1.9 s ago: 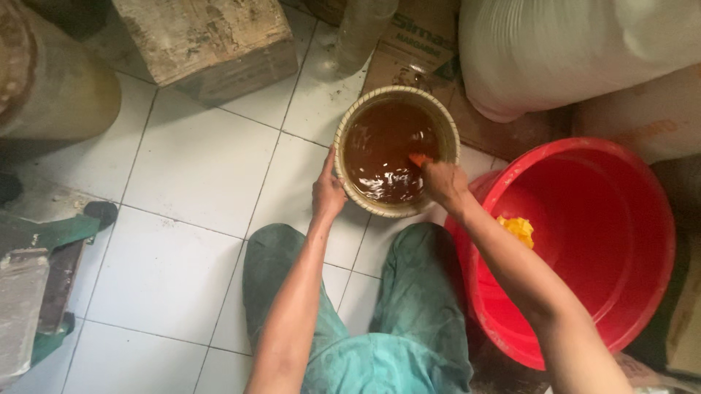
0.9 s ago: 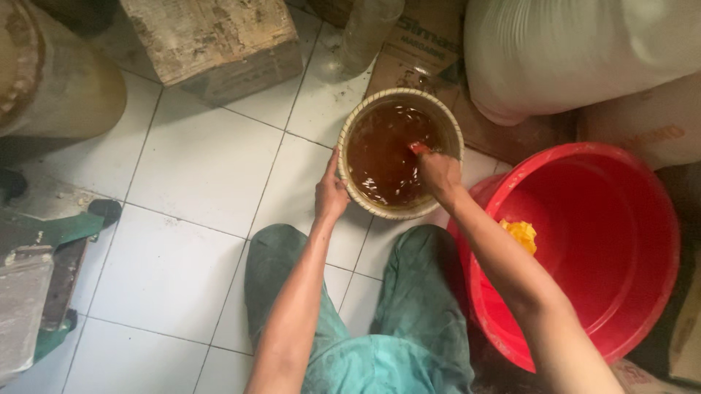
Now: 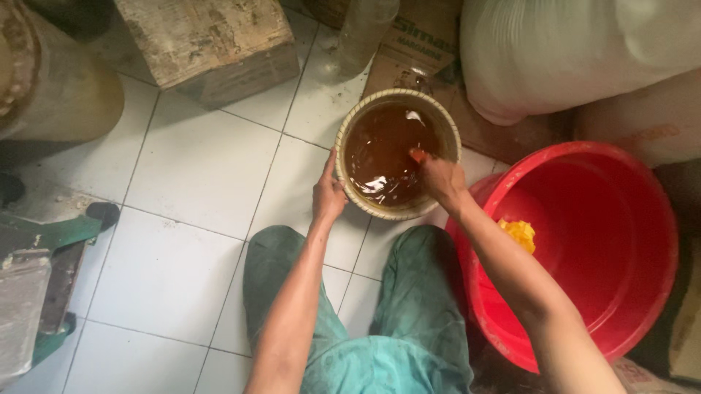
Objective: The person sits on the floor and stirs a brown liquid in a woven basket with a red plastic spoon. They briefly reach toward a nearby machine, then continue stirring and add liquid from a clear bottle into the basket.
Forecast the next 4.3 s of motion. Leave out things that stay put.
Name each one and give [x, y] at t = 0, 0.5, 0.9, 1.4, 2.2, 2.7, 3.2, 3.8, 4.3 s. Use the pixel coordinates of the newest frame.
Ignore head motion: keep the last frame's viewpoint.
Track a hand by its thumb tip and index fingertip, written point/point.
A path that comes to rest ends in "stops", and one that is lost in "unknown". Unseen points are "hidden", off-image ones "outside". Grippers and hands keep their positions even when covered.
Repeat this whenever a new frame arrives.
red plastic spoon: [418, 156] [368, 183] [420, 161] [367, 178] [388, 147] [394, 195] [403, 138] [390, 184] [427, 148]
left hand: [342, 182]/[332, 148] [341, 181]/[332, 147] [341, 182]/[332, 148] [341, 180]/[331, 147] [341, 181]/[332, 147] [342, 179]/[333, 146] [341, 181]/[331, 147] [300, 233]/[289, 204] [293, 249]/[282, 228]
right hand: [423, 174]/[415, 155] [370, 199]/[378, 198] [427, 179]/[419, 166] [374, 193]/[373, 188] [394, 166]/[393, 164] [399, 210]/[400, 202] [406, 158]/[406, 157] [394, 196]/[398, 191] [434, 166]/[439, 160]

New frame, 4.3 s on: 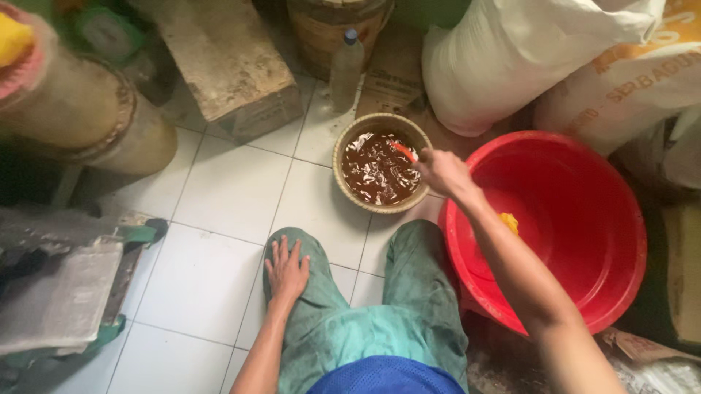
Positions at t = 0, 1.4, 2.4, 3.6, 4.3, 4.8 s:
red plastic spoon: [406, 153] [415, 112] [397, 195] stops
blue bottle cap: [350, 35] [350, 35] [350, 40] [352, 35] outside hidden
left hand: [307, 258]/[297, 241] [305, 258]/[295, 241] [358, 52]/[353, 39] [363, 45]/[346, 38] outside [371, 84]/[327, 62]
right hand: [413, 165]/[418, 163] [421, 151]/[427, 153] [405, 215]/[402, 218] [402, 219]/[401, 222] [403, 217]/[400, 218] [405, 221]/[403, 224]

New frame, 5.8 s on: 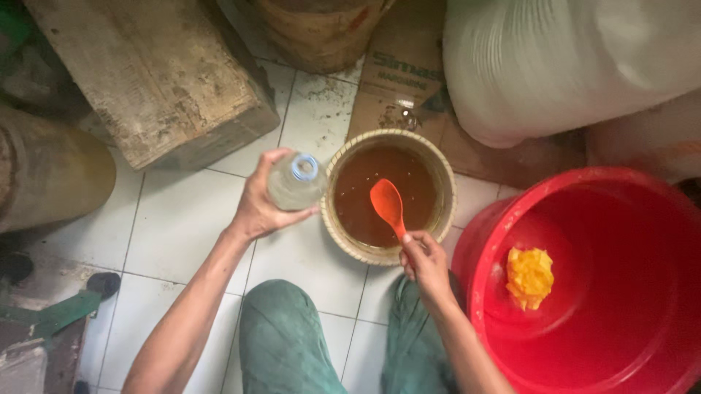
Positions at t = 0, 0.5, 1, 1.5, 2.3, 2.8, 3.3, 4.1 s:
red plastic spoon: [391, 210] [388, 204] [395, 204] [391, 214] [402, 224] [421, 205] [411, 216] [404, 210]
clear plastic bottle: [294, 185] [328, 249] [329, 249] [336, 238] [314, 84] [307, 107] [300, 132] [300, 132]
left hand: [318, 213]/[295, 154] [352, 265]/[358, 216] [351, 262]/[355, 212] [345, 255]/[339, 204] [336, 88]/[286, 54] unknown
right hand: [408, 237]/[402, 239] [409, 227]/[403, 233] [407, 238]/[411, 225] [408, 242]/[407, 237] [416, 252]/[411, 250] [432, 246]/[432, 238] [423, 245]/[421, 240] [413, 243]/[417, 229]

